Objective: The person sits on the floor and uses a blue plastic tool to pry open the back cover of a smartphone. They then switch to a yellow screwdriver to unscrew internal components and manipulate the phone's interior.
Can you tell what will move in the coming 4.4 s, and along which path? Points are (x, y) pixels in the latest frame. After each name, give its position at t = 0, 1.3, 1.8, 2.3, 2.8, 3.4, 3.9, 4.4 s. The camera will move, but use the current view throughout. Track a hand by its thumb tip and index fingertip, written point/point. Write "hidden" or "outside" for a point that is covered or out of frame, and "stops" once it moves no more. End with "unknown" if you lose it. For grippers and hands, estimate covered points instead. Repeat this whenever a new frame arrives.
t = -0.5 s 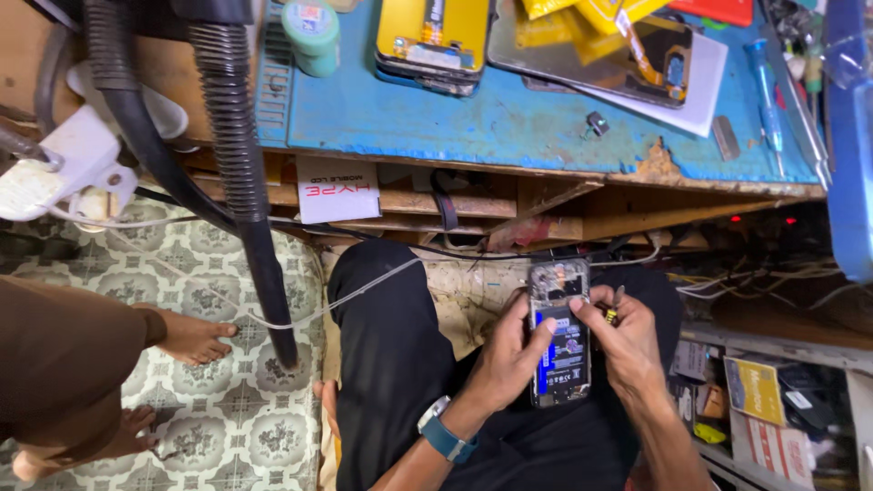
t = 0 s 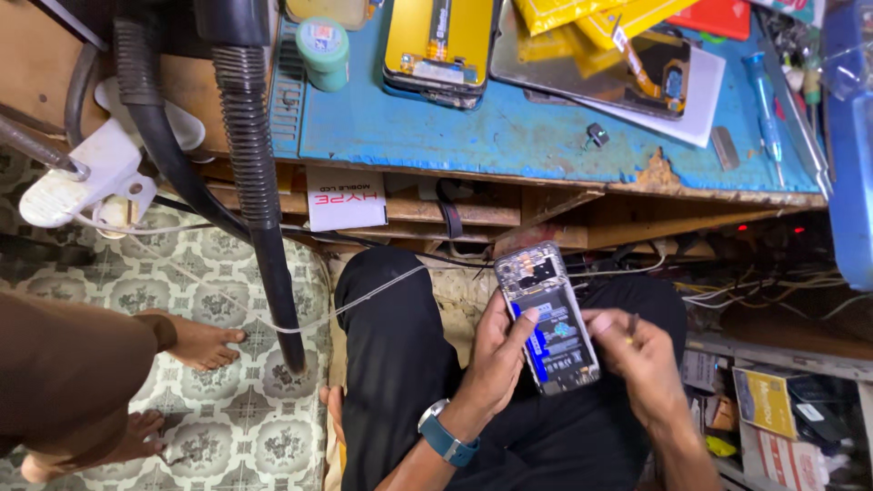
opened smartphone with exposed battery: (547, 319) (548, 337) (550, 346) (547, 349) (531, 319) (615, 346) (581, 350) (572, 378)
small yellow screwdriver: (630, 331) (621, 339) (607, 326) (587, 323) (601, 372) (707, 341) (644, 351) (627, 353)
left hand: (535, 311)/(535, 279) (573, 352)/(535, 292) (568, 351)/(536, 304) (562, 356)/(532, 302) (493, 285)/(513, 277) (492, 313)/(572, 318) (565, 344)/(578, 338) (547, 325)/(561, 314)
right hand: (596, 322)/(578, 315) (583, 325)/(580, 309) (563, 315)/(571, 319) (542, 314)/(549, 306) (599, 340)/(575, 331) (673, 324)/(670, 288) (608, 329)/(606, 311) (591, 333)/(582, 321)

